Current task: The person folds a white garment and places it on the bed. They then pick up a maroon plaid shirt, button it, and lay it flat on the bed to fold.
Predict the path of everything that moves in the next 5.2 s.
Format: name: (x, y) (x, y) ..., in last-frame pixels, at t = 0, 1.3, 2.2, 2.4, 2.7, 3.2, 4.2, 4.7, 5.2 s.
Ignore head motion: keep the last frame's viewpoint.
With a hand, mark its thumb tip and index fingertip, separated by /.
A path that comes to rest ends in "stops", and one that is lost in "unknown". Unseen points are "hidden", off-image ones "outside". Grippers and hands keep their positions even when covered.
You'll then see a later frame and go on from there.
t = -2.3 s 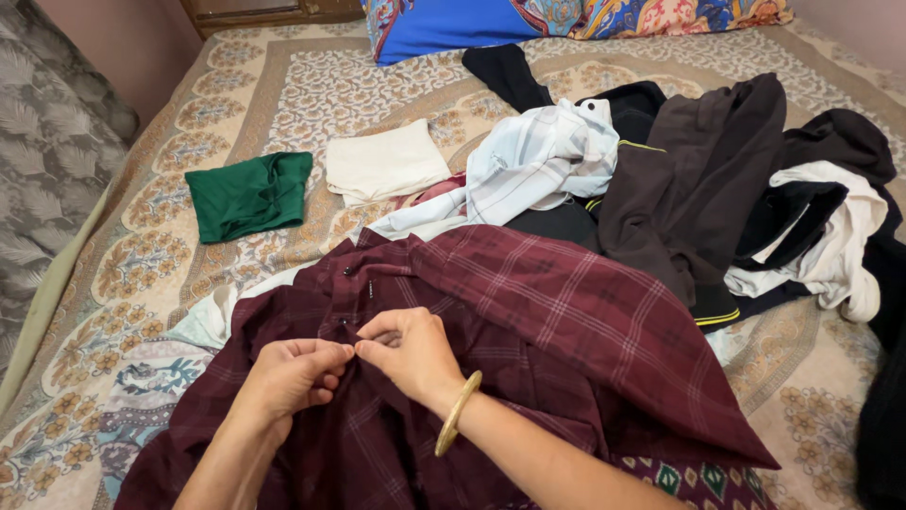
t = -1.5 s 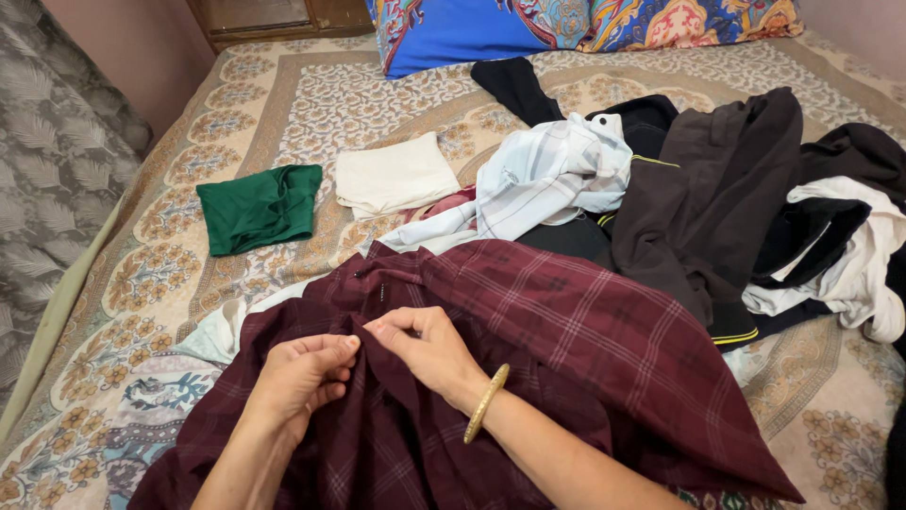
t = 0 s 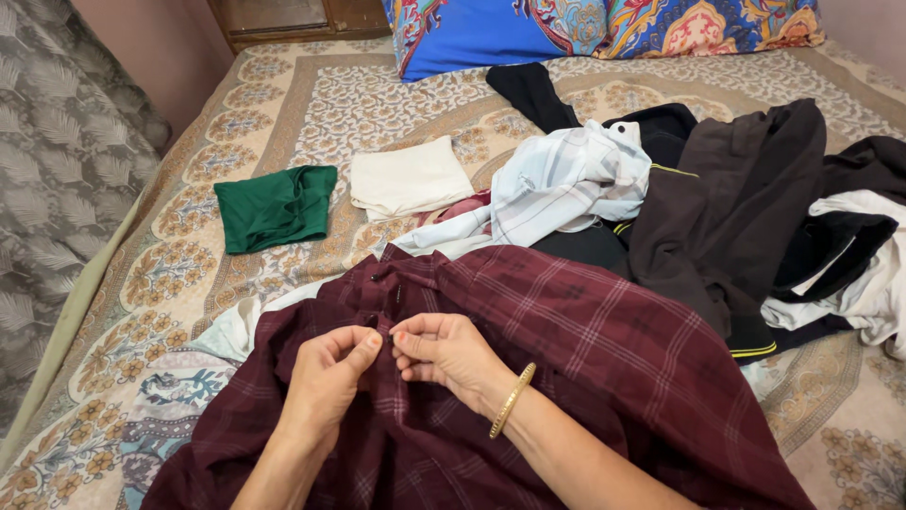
left hand: (376, 337)/(385, 345) (395, 398)/(395, 393) (393, 380)/(385, 389) (396, 364)/(391, 376) (393, 362)/(388, 376) (387, 355)/(389, 365) (376, 347)/(385, 349) stops
right hand: (398, 333)/(392, 337) (432, 363)/(432, 352) (417, 366)/(408, 334) (414, 361)/(403, 328) (417, 356)/(402, 321) (412, 350)/(396, 322) (395, 349)/(384, 318) (392, 339)/(391, 327) (391, 344)/(394, 338)

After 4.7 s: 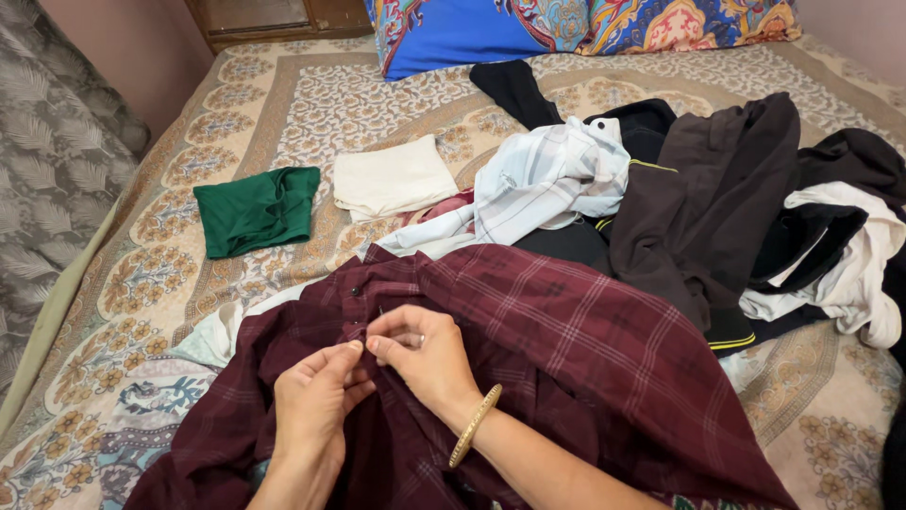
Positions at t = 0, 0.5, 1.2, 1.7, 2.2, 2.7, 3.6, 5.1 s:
maroon plaid shirt: (446, 380) (443, 378) (439, 376) (444, 377) (441, 371) (439, 362) (439, 371) (434, 374)
left hand: (352, 348)/(360, 352) (356, 345)/(364, 354) (357, 340)/(365, 345) (303, 318)/(307, 320) (335, 339)/(302, 307) (288, 411)/(267, 372) (360, 375)/(348, 367) (371, 368)/(364, 373)
right hand: (371, 343)/(370, 331) (369, 348)/(373, 342) (378, 334)/(377, 339) (408, 384)/(385, 341) (449, 294)/(436, 287) (411, 381)/(407, 331) (393, 366)/(392, 341) (388, 359)/(394, 350)

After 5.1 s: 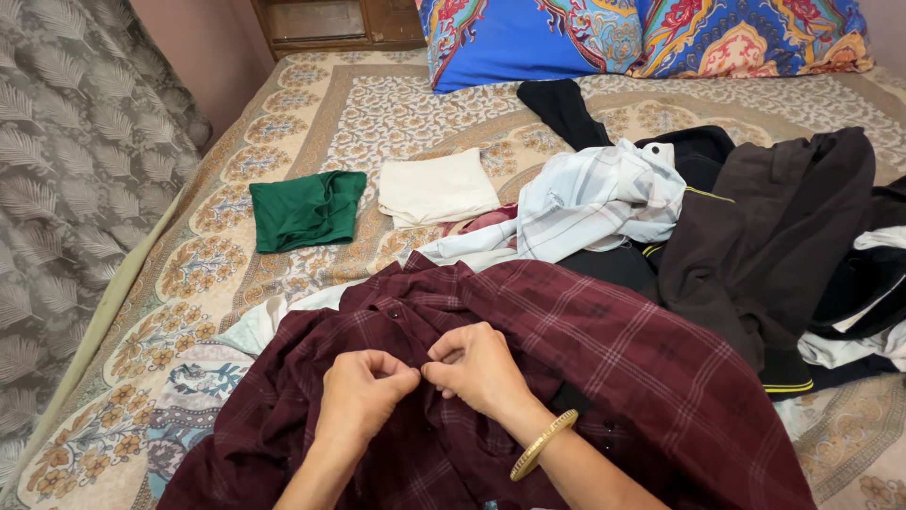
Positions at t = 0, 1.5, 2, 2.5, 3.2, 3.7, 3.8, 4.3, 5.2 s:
maroon plaid shirt: (474, 390) (473, 388) (474, 391) (471, 393) (467, 384) (472, 384) (471, 385) (469, 392) (494, 391)
left hand: (412, 376)/(403, 380) (414, 346)/(415, 370) (406, 354)/(412, 369) (379, 335)/(389, 343) (383, 345)/(370, 334) (403, 384)/(396, 375) (404, 388)/(398, 379) (394, 372)/(387, 374) (405, 367)/(404, 376)
right hand: (429, 369)/(435, 360) (423, 362)/(425, 355) (420, 363)/(418, 353) (426, 397)/(427, 347) (469, 321)/(458, 308) (442, 377)/(445, 337) (447, 377)/(448, 338) (432, 361)/(432, 359) (431, 349)/(427, 345)

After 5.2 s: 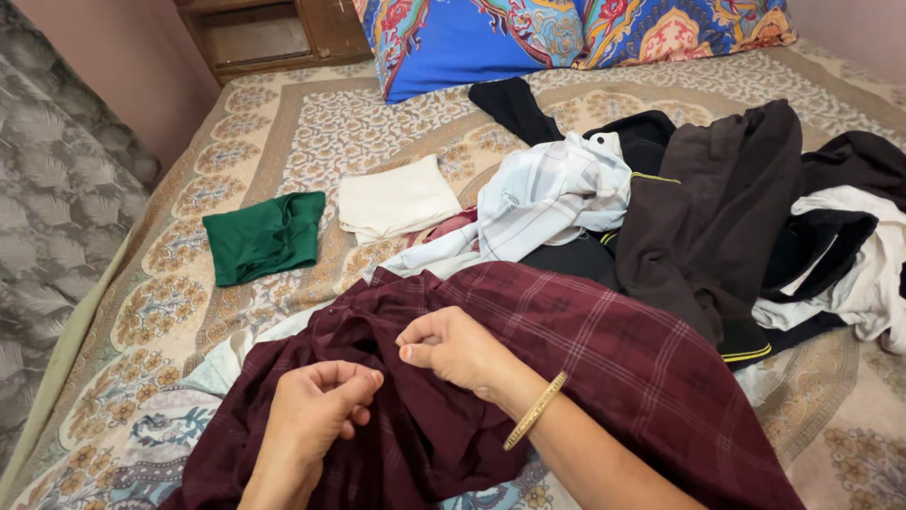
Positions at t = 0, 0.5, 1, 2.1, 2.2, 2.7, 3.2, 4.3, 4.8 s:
maroon plaid shirt: (467, 390) (470, 386) (463, 386) (464, 378) (464, 377) (468, 378) (465, 370) (475, 356) (468, 350)
left hand: (375, 379)/(376, 388) (381, 375)/(383, 384) (374, 366)/(375, 378) (370, 367)/(376, 378) (372, 369)/(380, 377) (362, 362)/(375, 371) (364, 360)/(372, 374) (365, 361)/(370, 375) (297, 358)/(253, 316)
right hand: (400, 357)/(397, 353) (389, 354)/(394, 364) (394, 371)/(395, 361) (388, 349)/(389, 358) (387, 354)/(389, 359) (377, 363)/(381, 358) (374, 362)/(377, 352) (378, 368)/(382, 352) (368, 398)/(369, 391)

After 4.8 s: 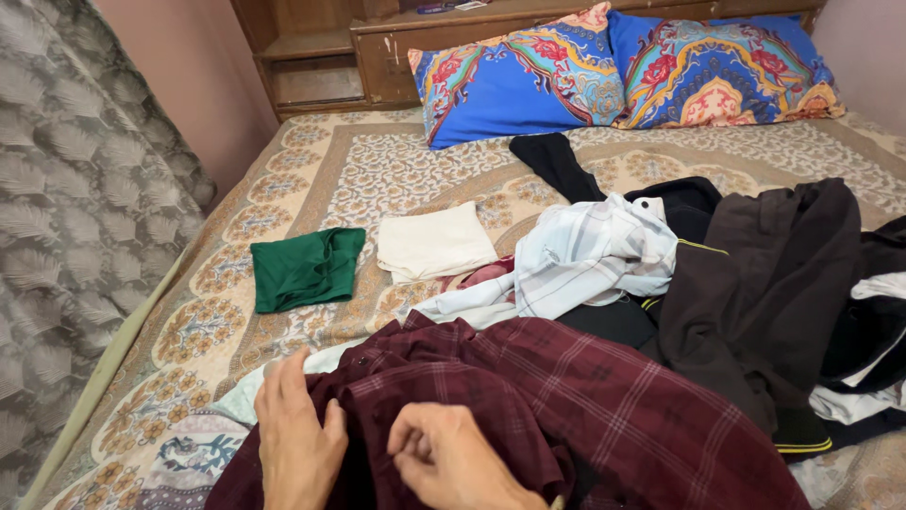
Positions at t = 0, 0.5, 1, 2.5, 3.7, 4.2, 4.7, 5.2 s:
maroon plaid shirt: (510, 421) (347, 428) (141, 364) (297, 322) (302, 453) (351, 369) (451, 296) (507, 246)
pile of mixed clothes: (726, 307) (726, 307) (693, 310) (883, 302) outside stops
left hand: (334, 405)/(299, 359) (120, 390)/(105, 380) (149, 388)/(154, 381) outside (181, 32)/(223, 52) outside outside outside
right hand: (404, 460)/(405, 453) (502, 363)/(491, 338) (435, 350)/(426, 331) (856, 337)/(827, 279) (578, 478)/(554, 361) (574, 104)/(548, 104) outside outside

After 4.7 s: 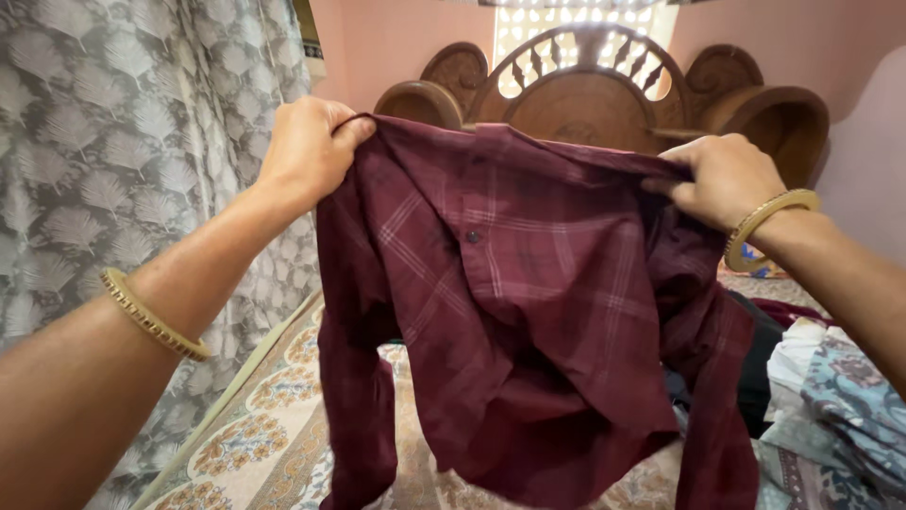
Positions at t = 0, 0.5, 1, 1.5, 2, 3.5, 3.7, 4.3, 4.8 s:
maroon plaid shirt: (524, 305) (549, 293) (516, 378) (491, 465) (497, 453) (544, 228) (505, 235) (505, 234) (515, 253)
left hand: (371, 132)/(362, 132) (363, 142)/(361, 147) (325, 343)/(335, 340) (397, 415)/(397, 416) (441, 395)/(437, 378) (379, 1)/(344, 4) outside outside (342, 106)/(339, 113)
right hand: (654, 193)/(651, 175) (668, 179)/(670, 171) (645, 408)/(628, 384) (567, 462)/(563, 441) (562, 433)/(572, 429) (760, 20)/outside (767, 31)/(758, 14) outside (702, 107)/(676, 125)

